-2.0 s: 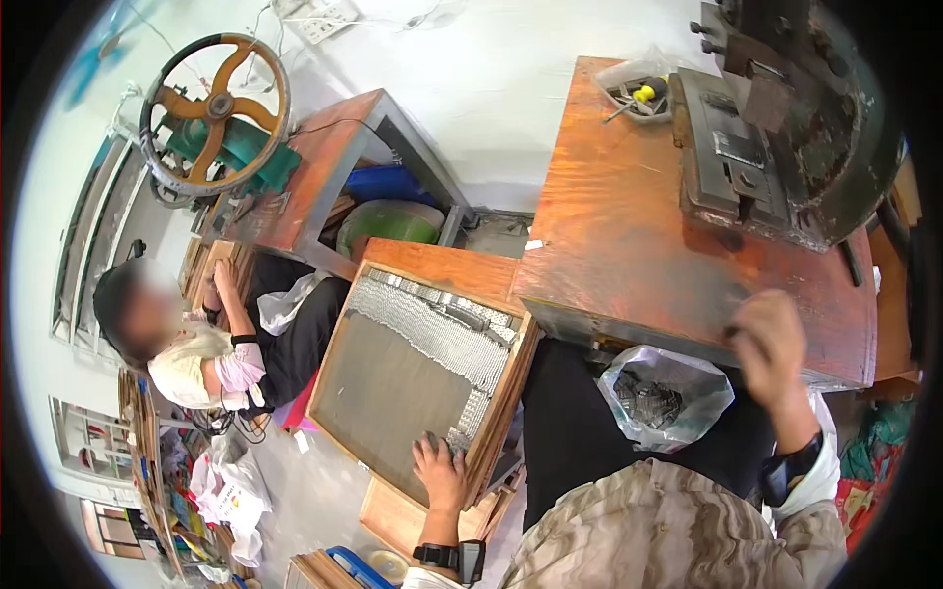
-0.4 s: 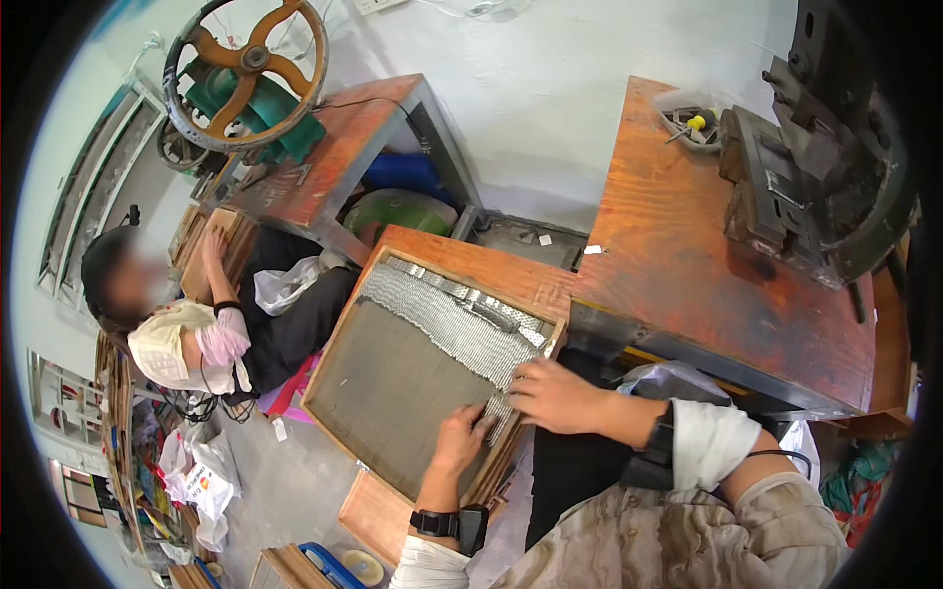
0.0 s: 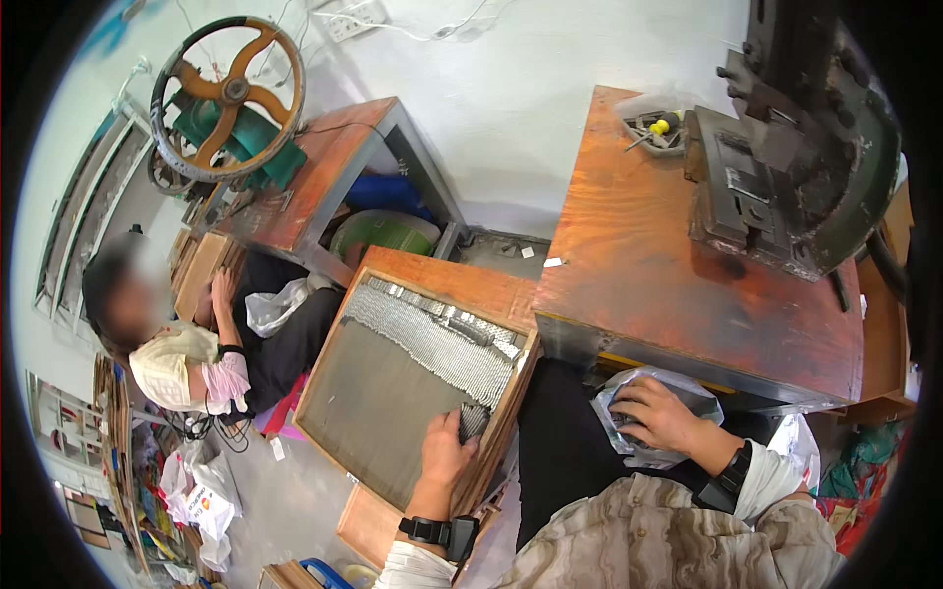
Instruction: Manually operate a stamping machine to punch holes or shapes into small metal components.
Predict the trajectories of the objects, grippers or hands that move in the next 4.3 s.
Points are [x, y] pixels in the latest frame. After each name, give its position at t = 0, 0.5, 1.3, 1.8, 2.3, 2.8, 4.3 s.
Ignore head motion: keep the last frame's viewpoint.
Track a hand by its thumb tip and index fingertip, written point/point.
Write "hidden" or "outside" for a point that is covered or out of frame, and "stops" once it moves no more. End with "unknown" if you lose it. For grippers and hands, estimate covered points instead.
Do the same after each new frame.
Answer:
stack of small metal strips: [473, 421] [557, 304] [699, 191] [724, 194] [725, 196] [727, 192] [716, 201]
left hand: [474, 437]/[455, 409] [567, 318]/[549, 290] [699, 173]/[702, 158] [706, 179]/[710, 161] [709, 188]/[714, 160] [708, 182]/[712, 159] [716, 191]/[721, 174]
right hand: [623, 433]/[613, 410] [679, 441]/[678, 416] [758, 388]/[767, 355] [729, 204]/[760, 152] [745, 207]/[759, 166] [733, 201]/[763, 160] unknown

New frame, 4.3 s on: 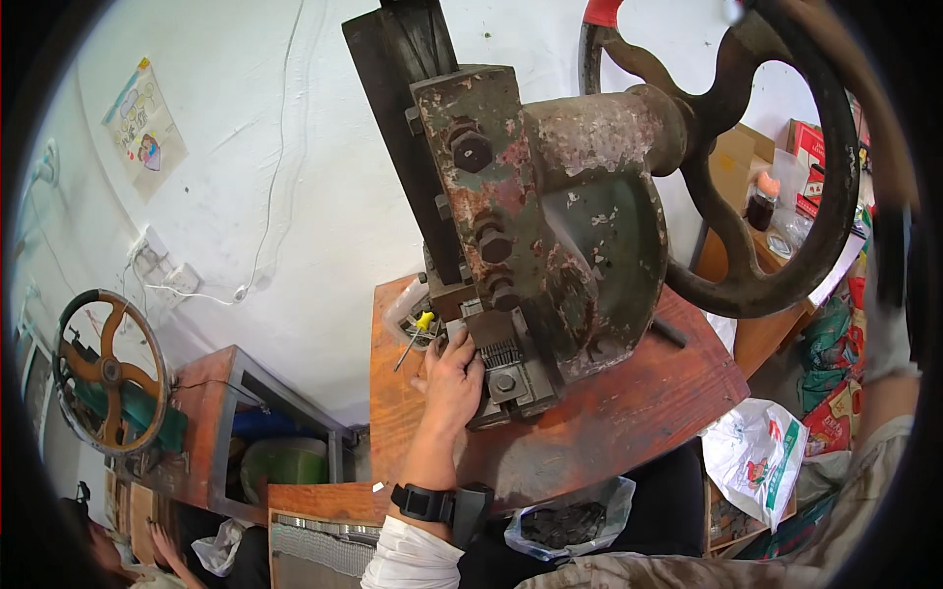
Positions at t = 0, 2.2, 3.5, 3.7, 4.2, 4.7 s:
stack of small metal strips: [498, 355] [413, 449] [455, 506] [499, 536] hidden hidden
large dark iron press handwheel: hidden [706, 140] [742, 159] stops
left hand: [486, 355]/[489, 332] [434, 454]/[412, 443] [411, 486]/[467, 492] [464, 511]/[516, 523] [360, 545]/[351, 542] [299, 542]/[287, 540]

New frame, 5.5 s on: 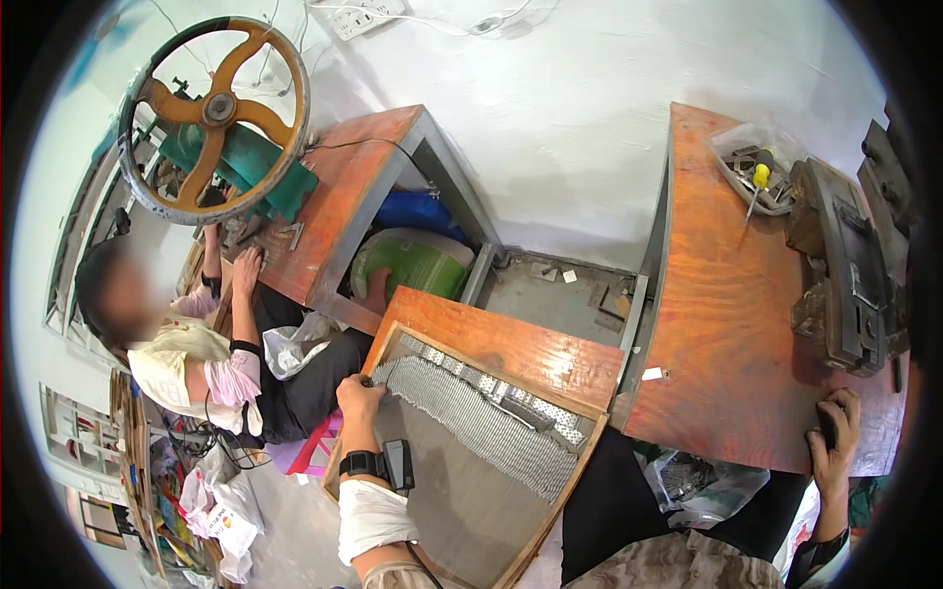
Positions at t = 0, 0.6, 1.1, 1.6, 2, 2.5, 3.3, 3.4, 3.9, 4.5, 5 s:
stack of small metal strips: [373, 381] [379, 395] [786, 424] [796, 415] [799, 409] [830, 317] [834, 275] [859, 293] [863, 288] [863, 283] [857, 277]
left hand: [383, 387]/[365, 378] [384, 404]/[362, 394] [735, 436]/[742, 373] [749, 422]/[765, 368] [749, 416]/[768, 367] [811, 326]/[787, 277] [804, 246]/[808, 218] [804, 248]/[808, 221] [819, 254]/[822, 221] [820, 255]/[828, 222] [810, 259]/[822, 226]
right hand: [812, 437]/[827, 411] [811, 442]/[827, 415] [788, 446]/[812, 405] [757, 429]/[785, 362] [761, 418]/[790, 358] [790, 440]/[805, 406] [854, 358]/[870, 331] [854, 320]/[870, 295] [850, 305]/[864, 277] [842, 295]/[870, 247] [845, 295]/[858, 247]

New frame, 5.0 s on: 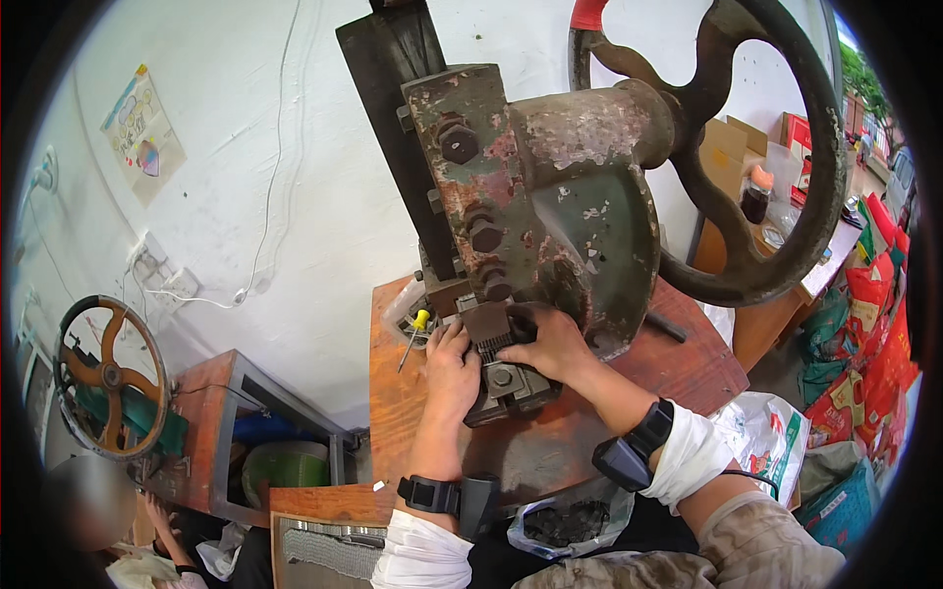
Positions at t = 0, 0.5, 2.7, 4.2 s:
stack of small metal strips: [494, 343] [502, 352] [447, 394] [492, 535]
large dark iron press handwheel: [712, 130] [713, 131] [741, 131] [716, 147]
left hand: [471, 352]/[473, 321] [480, 355]/[479, 332] [454, 413]/[432, 399] [457, 514]/[505, 511]
right hand: [500, 358]/[511, 309] outside [842, 370]/[848, 346] [549, 454]/[547, 418]

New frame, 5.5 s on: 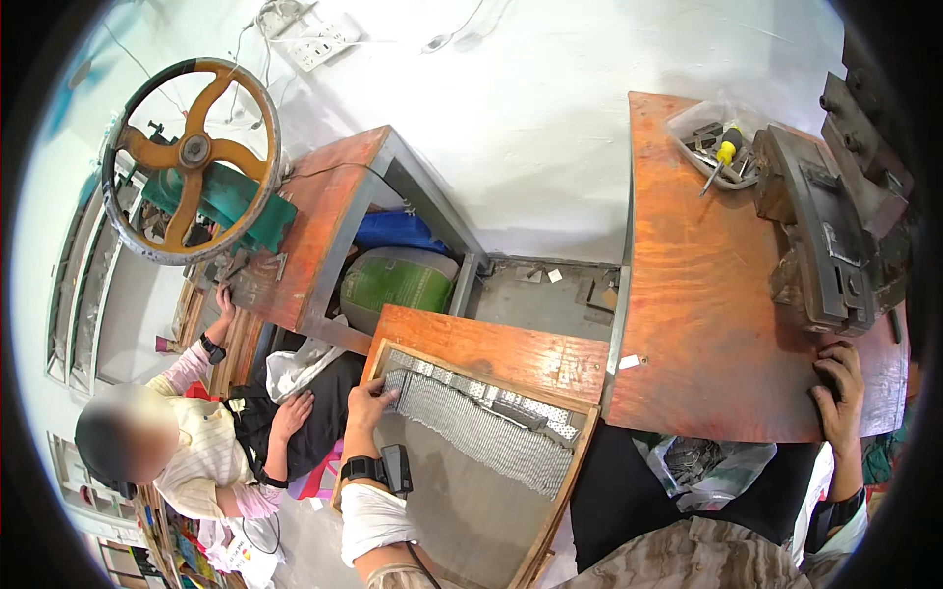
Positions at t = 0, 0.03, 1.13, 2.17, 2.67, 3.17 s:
stack of small metal strips: [392, 389] [392, 390] [673, 261] [821, 242] stops
left hand: [396, 393]/[383, 380] [396, 394]/[382, 380] [679, 279]/[663, 244] [775, 222]/[775, 191] [775, 224]/[776, 189] [776, 226]/[772, 198]
right hand: [816, 393]/[824, 368] [816, 393]/[823, 368] [789, 401]/[803, 368] [824, 269]/[843, 237] [814, 265]/[842, 212] [815, 260]/[842, 207]

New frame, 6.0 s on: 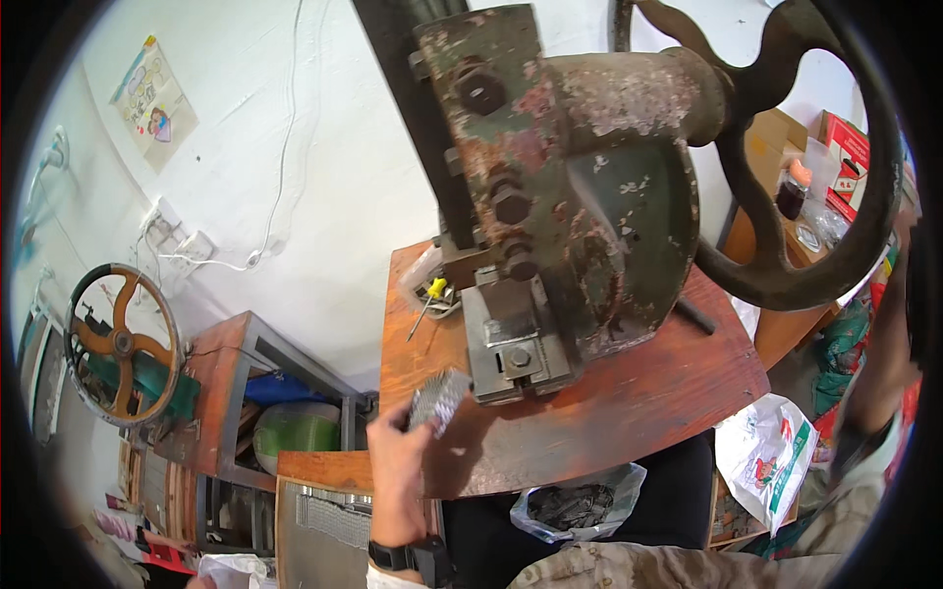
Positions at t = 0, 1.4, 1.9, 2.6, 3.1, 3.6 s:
stack of small metal strips: [439, 402] [562, 513] hidden hidden hidden hidden
stack of small metal strips: hidden [306, 513] [311, 505] [306, 504] [291, 478] [491, 334]
left hand: [439, 416]/[427, 399] [527, 504]/[533, 506] [314, 507]/[303, 506] [319, 516]/[307, 504] [295, 486]/[292, 477] [501, 316]/[481, 306]
right hand: [863, 326]/[872, 280] [619, 421]/[620, 408] [652, 411]/[651, 402] [667, 403]/[663, 397] [631, 419]/[632, 407] [624, 425]/[626, 411]

